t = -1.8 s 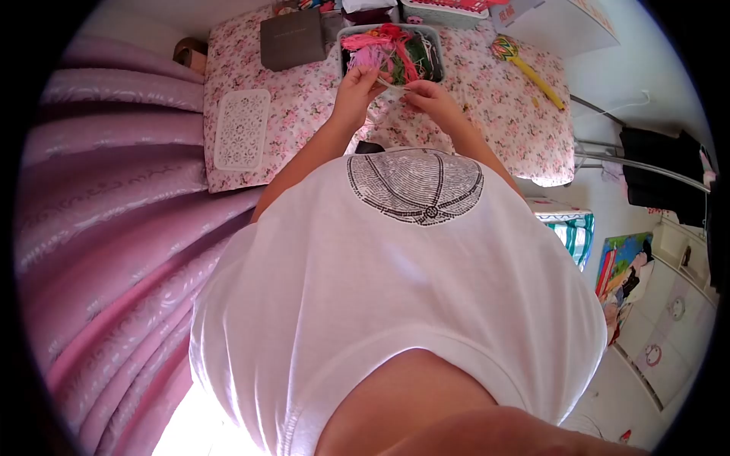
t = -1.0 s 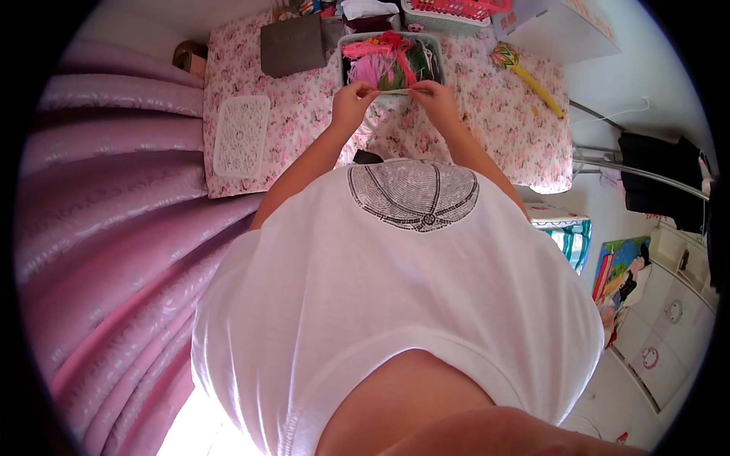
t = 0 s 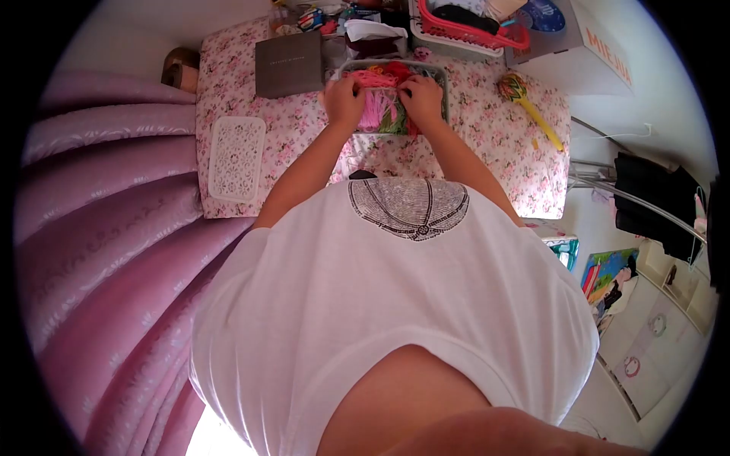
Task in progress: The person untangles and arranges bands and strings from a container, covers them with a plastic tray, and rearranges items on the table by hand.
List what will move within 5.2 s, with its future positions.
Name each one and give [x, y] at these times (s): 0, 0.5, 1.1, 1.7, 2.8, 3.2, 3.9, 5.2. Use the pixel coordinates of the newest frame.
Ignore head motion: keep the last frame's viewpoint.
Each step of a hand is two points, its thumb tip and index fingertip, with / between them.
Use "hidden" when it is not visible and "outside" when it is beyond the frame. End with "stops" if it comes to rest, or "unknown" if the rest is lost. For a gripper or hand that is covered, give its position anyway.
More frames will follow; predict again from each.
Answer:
pale pink ribbon string: hidden hidden hidden [403, 161] [410, 150] [409, 161] [414, 150] [402, 153]
left hand: [363, 88]/[357, 87] [354, 109]/[355, 104] [359, 152]/[362, 148] [366, 156]/[370, 152] [387, 148]/[387, 146] [417, 171]/[424, 156] [394, 153]/[394, 156] [377, 152]/[379, 153]
right hand: [404, 91]/[403, 87] [447, 118]/[448, 109] [449, 172]/[453, 165] [442, 165]/[444, 162] [435, 163]/[438, 159] [414, 166]/[411, 160] [439, 150]/[433, 147] [437, 153]/[432, 156]

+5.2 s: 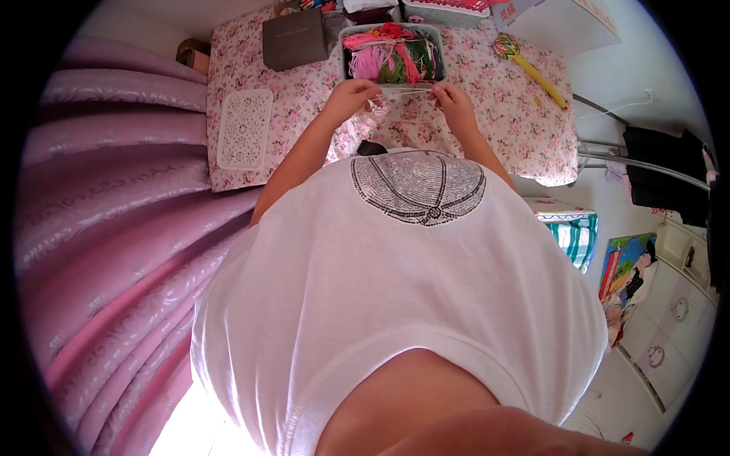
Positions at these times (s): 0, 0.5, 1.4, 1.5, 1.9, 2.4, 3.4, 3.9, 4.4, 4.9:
left hand: [377, 91]/[379, 94] [382, 95]/[383, 95] [390, 102]/[387, 101] [389, 99]/[389, 100] [385, 93]/[386, 94] [384, 100]/[384, 95] [403, 96]/[402, 95] [395, 86]/[400, 86] [396, 92]/[396, 92] [359, 103]/[358, 105]
right hand: [435, 88]/[432, 93] [422, 96]/[420, 89] [406, 96]/[407, 99] [407, 95]/[409, 100] [415, 91]/[412, 99] [432, 83]/[425, 92] [417, 81]/[417, 79] [406, 90]/[411, 80] [401, 100]/[402, 99] [456, 76]/[452, 74]

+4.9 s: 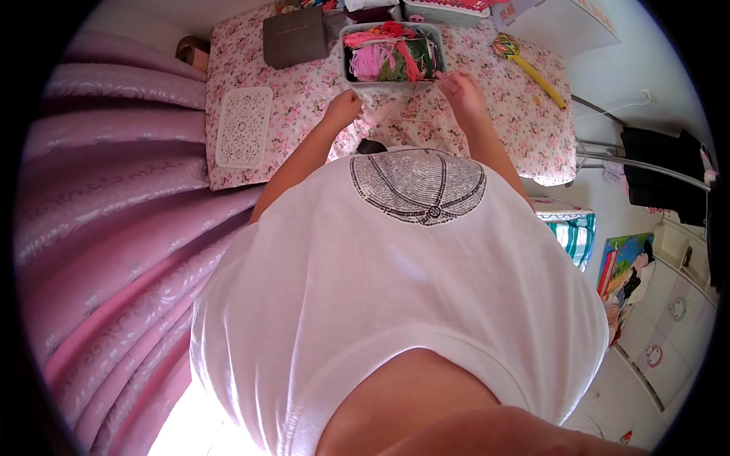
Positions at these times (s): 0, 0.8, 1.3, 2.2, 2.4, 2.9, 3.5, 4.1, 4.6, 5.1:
pale pink ribbon string: [390, 93] [402, 95] [395, 83] [402, 90] [397, 85] [388, 87] [382, 95] [402, 100] [398, 72] [401, 76]
left hand: [359, 100]/[359, 103] [390, 97]/[390, 100] [379, 78]/[388, 81] [398, 84]/[404, 90] [386, 84]/[391, 89] [371, 80]/[378, 85] [347, 73]/[350, 80] [414, 107]/[417, 95] [365, 54]/[375, 58] [389, 47]/[395, 54]
right hand: [457, 74]/[454, 73] [449, 79]/[449, 80] [432, 86]/[425, 85] [409, 97]/[407, 88] [418, 88]/[417, 87] [435, 93]/[438, 86] [467, 124]/[467, 123] [406, 103]/[403, 98] [444, 82]/[439, 82] [401, 93]/[399, 73]

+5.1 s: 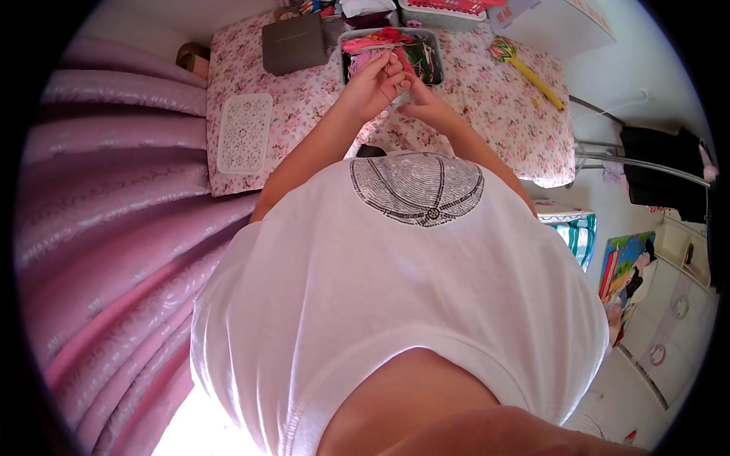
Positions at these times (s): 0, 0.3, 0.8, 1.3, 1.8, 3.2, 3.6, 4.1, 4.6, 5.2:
pale pink ribbon string: [398, 82] [387, 87] [393, 82] [395, 88] [411, 96] [405, 92] [398, 90] [397, 83] [385, 50] [382, 46]
left hand: [386, 53]/[392, 61] [353, 52]/[357, 60] [375, 68]/[392, 71] [372, 69]/[394, 75] [398, 94]/[404, 113] [404, 91]/[410, 88] [386, 86]/[389, 84] [380, 82]/[382, 81] [369, 52]/[361, 51] [356, 52]/[354, 49]
right hand: [399, 99]/[396, 79] [421, 90]/[415, 98] [416, 93]/[413, 100] [432, 83]/[425, 88] [438, 72]/[432, 78] [401, 97]/[397, 92] [406, 94]/[402, 95] [417, 78]/[413, 77] [405, 48]/[408, 46] [412, 46]/[415, 39]

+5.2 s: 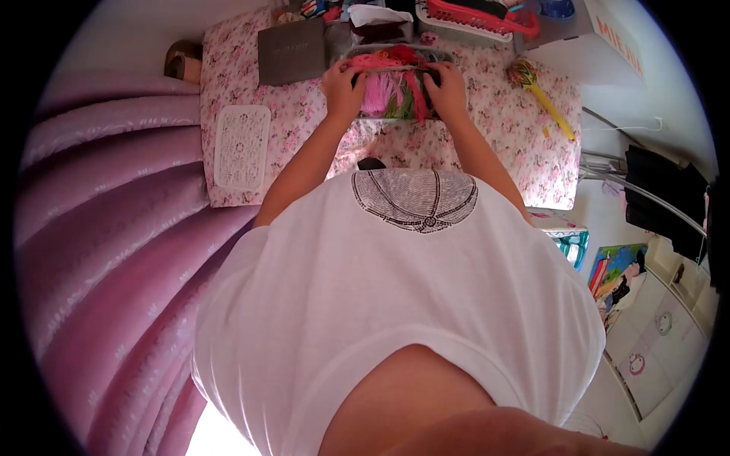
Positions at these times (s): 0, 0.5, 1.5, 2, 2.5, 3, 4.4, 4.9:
long pale pink ribbon string: hidden hidden [419, 124] [421, 119] [434, 131] [433, 122] [446, 145] [431, 137]
left hand: [363, 77]/[362, 72] [370, 132]/[356, 125] [416, 130]/[414, 130] [393, 118]/[394, 123] [431, 132]/[436, 134] [401, 114]/[401, 119] [443, 144]/[445, 143] [385, 127]/[388, 130]
right hand: [427, 75]/[431, 67] [444, 131]/[450, 121] [441, 138]/[439, 134] [498, 121]/[495, 122] [462, 148]/[459, 128] [477, 135]/[467, 136] [446, 157]/[440, 137] [491, 138]/[485, 137]

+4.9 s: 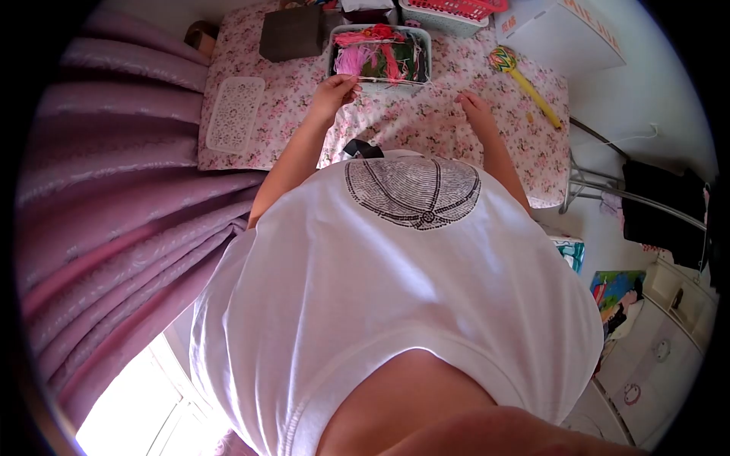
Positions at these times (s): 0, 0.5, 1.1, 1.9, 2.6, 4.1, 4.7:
long pale pink ribbon string: [399, 92] [400, 98] [394, 117] [405, 99] [397, 89] [409, 96] [408, 98]
left hand: [354, 77]/[358, 82] [348, 80]/[353, 84] [322, 98]/[323, 100] [389, 90]/[393, 93] [361, 73]/[366, 77] [375, 101]/[374, 106] [376, 96]/[381, 98]
right hand: [461, 98]/[456, 100] [472, 106]/[468, 110] [461, 114]/[459, 118] [430, 106]/[431, 106] [447, 92]/[444, 93] [453, 87]/[452, 93] [446, 95]/[445, 102]

